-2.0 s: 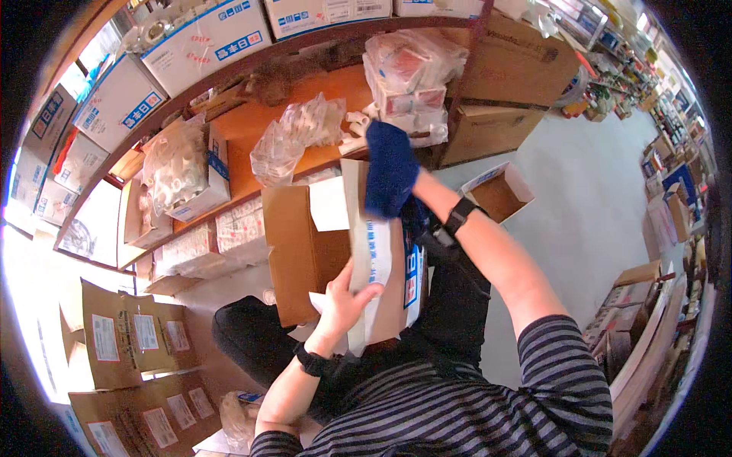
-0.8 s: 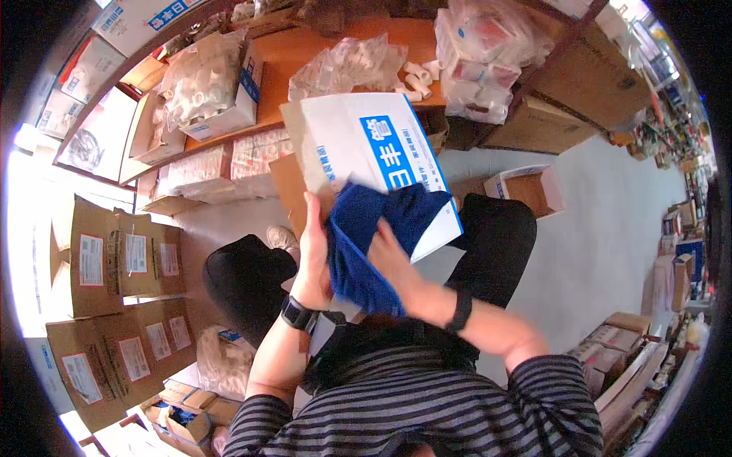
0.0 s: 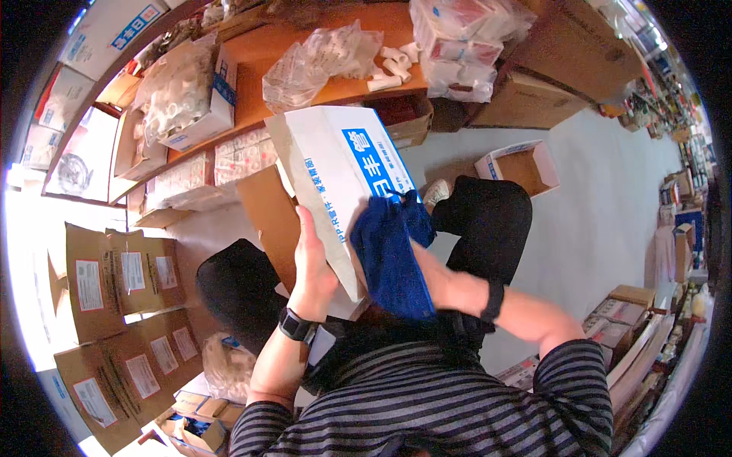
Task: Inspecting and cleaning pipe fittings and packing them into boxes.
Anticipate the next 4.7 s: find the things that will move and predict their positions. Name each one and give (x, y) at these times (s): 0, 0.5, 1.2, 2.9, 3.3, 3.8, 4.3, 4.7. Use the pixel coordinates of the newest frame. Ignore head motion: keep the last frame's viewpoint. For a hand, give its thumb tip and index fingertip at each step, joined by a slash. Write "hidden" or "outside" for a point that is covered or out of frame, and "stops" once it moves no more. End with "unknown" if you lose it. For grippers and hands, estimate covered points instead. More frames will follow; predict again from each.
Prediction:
white cardboard box with blue print: (341, 194) (355, 189) (360, 212) (352, 205) (362, 213) (340, 201) (376, 219) (353, 216)
dark blue cloth: (392, 251) (384, 249) (393, 172) (422, 257) (402, 176) (418, 210) (498, 201) (465, 193)
left hand: (300, 209)/(330, 200) (307, 207)/(342, 197) (331, 215)/(358, 210) (336, 231)/(347, 218) (351, 236)/(362, 236) (403, 245)/(394, 204) (358, 329)/(356, 302) (297, 306)/(317, 302)
right hand: (376, 274)/(368, 261) (363, 287)/(348, 265) (373, 175)/(370, 168) (416, 251)/(402, 238) (375, 180)/(379, 167) (394, 221)/(397, 214) (466, 196)/(462, 178) (439, 191)/(436, 179)

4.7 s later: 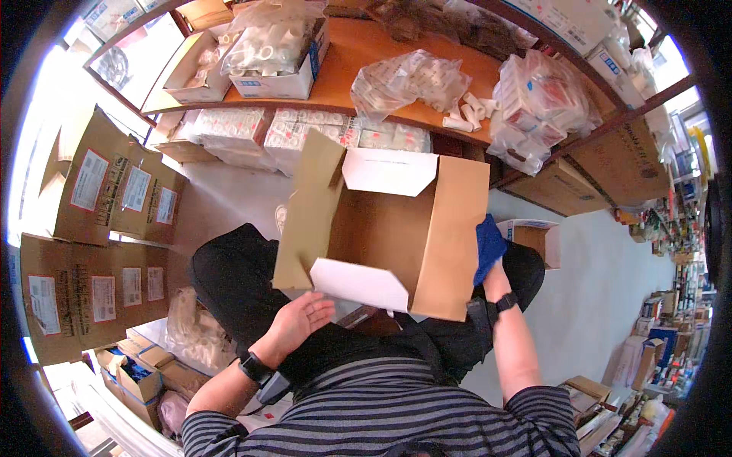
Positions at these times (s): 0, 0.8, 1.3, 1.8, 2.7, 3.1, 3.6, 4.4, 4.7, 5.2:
white cardboard box with blue print: (383, 228) (406, 221) (393, 212) (389, 197) (381, 194) (389, 195) (382, 210) (381, 204) (370, 205) (370, 192)
dark blue cloth: (489, 246) (498, 235) (520, 243) (399, 247) (397, 243) (389, 219) (427, 175) (497, 231) (467, 228) (386, 223)
left hand: (305, 292)/(323, 296) (336, 237)/(356, 229) (410, 275)/(411, 256) (355, 247)/(389, 245) (334, 233)/(365, 226) (339, 232)/(374, 228) (326, 233)/(366, 226) (345, 235)/(378, 231) (347, 234)/(379, 231) (332, 234)/(367, 226)
right hand: (469, 236)/(468, 225) (487, 224)/(494, 215) (501, 252)/(505, 224) (378, 263)/(387, 232) (368, 265)/(372, 233) (365, 234)/(370, 219) (417, 174)/(418, 174) (508, 232)/(514, 219) (463, 241)/(461, 219) (366, 270)/(365, 237)

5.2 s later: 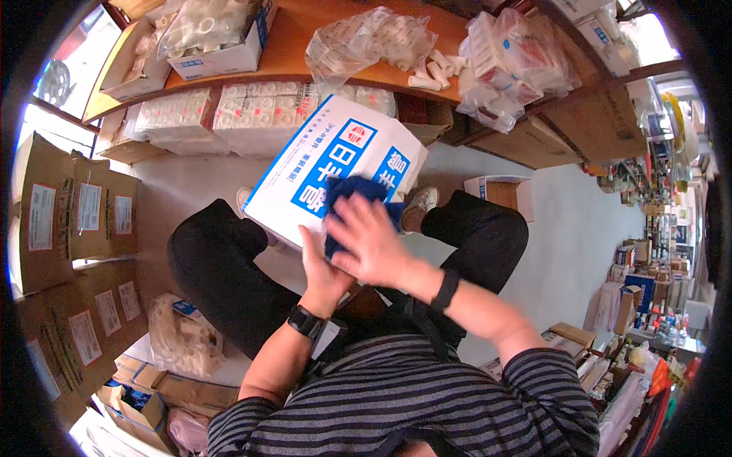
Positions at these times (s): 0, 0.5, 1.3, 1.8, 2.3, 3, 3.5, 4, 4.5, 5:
white cardboard box with blue print: (334, 171) (337, 175) (333, 188) (322, 198) (320, 195) (348, 198) (355, 205) (352, 202) (359, 198) (356, 205)
dark blue cloth: (357, 206) (340, 242) (372, 150) (408, 139) (398, 162) (327, 197) (314, 177) (308, 232) (298, 241) (388, 163)
left hand: (298, 226)/(336, 210) (291, 225)/(332, 206) (313, 230)/(332, 219) (289, 245)/(307, 232) (293, 243)/(306, 231) (353, 262)/(357, 250) (352, 262)/(356, 250) (358, 261)/(361, 246) (352, 257)/(358, 245) (333, 244)/(356, 237)
right hand: (342, 260)/(336, 225) (346, 268)/(332, 248) (380, 177)/(377, 167) (380, 175)/(378, 165) (368, 208)/(363, 196) (341, 212)/(333, 201) (333, 197)/(322, 183) (321, 249)/(305, 243) (326, 252)/(311, 242) (368, 204)/(360, 192)

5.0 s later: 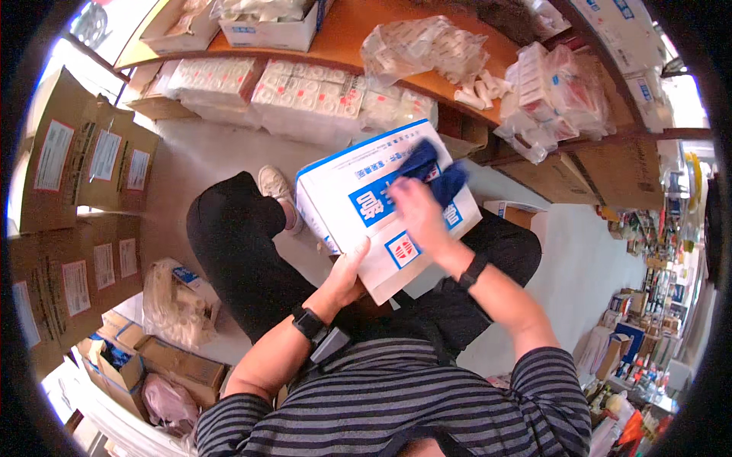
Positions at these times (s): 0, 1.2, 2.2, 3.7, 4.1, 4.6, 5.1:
white cardboard box with blue print: (387, 206) (373, 197) (454, 182) (443, 192) (421, 223) (372, 194) (381, 196)
dark blue cloth: (426, 171) (476, 241) (569, 204) hidden hidden hidden (503, 197)
left hand: (358, 240)/(380, 238) (461, 248)/(467, 228) (363, 265)/(362, 202) (289, 209)/(310, 175) (289, 220)/(293, 187) (300, 218)/(291, 198) (312, 206)/(293, 192)
right hand: (398, 208)/(392, 194) (478, 263)/(490, 234) (573, 205)/(588, 186) (542, 191)/(537, 174) (537, 202)/(517, 190) (451, 168)/(445, 170) (526, 182)/(522, 160)

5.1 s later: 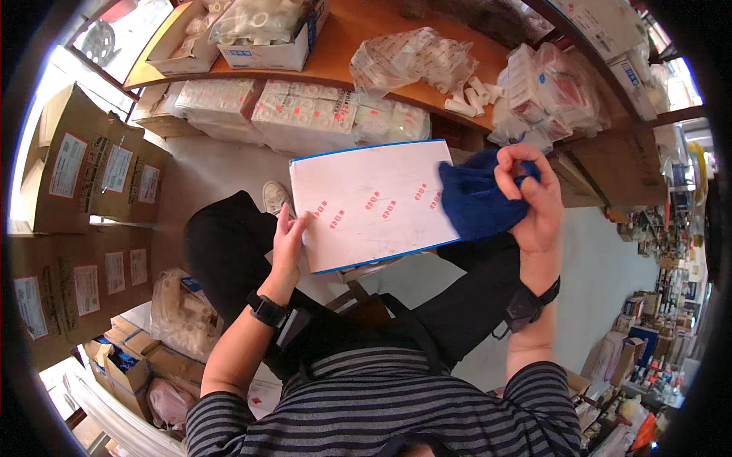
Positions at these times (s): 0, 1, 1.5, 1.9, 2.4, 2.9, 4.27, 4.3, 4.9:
white cardboard box with blue print: (375, 206) (392, 218) (386, 219) (392, 223) (400, 221) (395, 219) (390, 219) stops
dark blue cloth: (483, 197) (422, 155) (452, 142) (342, 171) (313, 188) (390, 167) (440, 199) (460, 194) (471, 206)
left hand: (308, 217)/(291, 204) (314, 186)/(315, 174) (311, 188)/(314, 180) (307, 192)/(311, 187) (310, 192)/(314, 185) (310, 187)/(318, 181) (307, 192)/(309, 189) stops
right hand: (505, 180)/(500, 158) (398, 188)/(401, 174) (438, 158)/(444, 150) (362, 188)/(363, 180) (329, 202)/(331, 192) (385, 195)/(386, 187) (424, 232)/(427, 228) (442, 220)/(447, 216) (458, 231)/(462, 224)

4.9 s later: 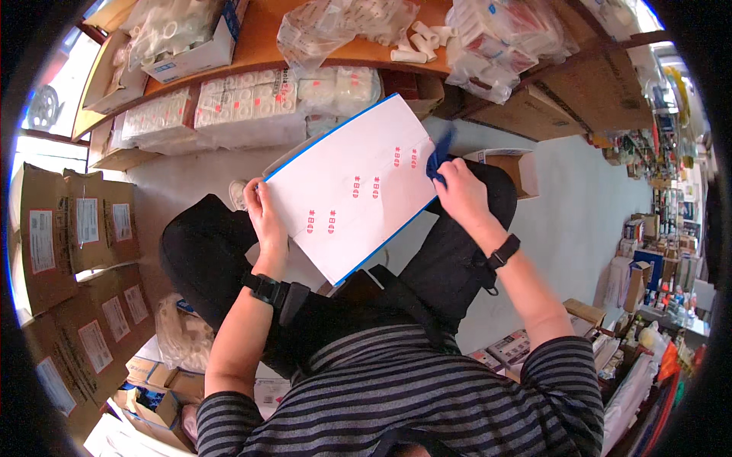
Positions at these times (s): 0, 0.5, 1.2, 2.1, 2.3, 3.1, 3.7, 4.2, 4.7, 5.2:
dark blue cloth: (439, 158) (391, 164) (364, 192) (406, 114) (387, 92) (356, 251) (352, 178) (387, 158) (404, 143) (446, 151)
left hand: (261, 184)/(263, 182) (265, 185)/(265, 180) (263, 181)/(263, 178) (265, 185)/(266, 179) (263, 182)/(263, 176) (253, 181)/(280, 175) (250, 182)/(280, 169) (268, 181)/(278, 177) (265, 183)/(274, 179) (264, 184)/(272, 181)
right hand: (431, 188)/(434, 179) (412, 187)/(414, 178) (361, 236)/(350, 208) (418, 126)/(413, 114) (392, 106)/(390, 94) (350, 283)/(337, 285) (313, 207)/(300, 198) (343, 185)/(339, 175) (353, 163)/(354, 157) (408, 153)/(408, 149)

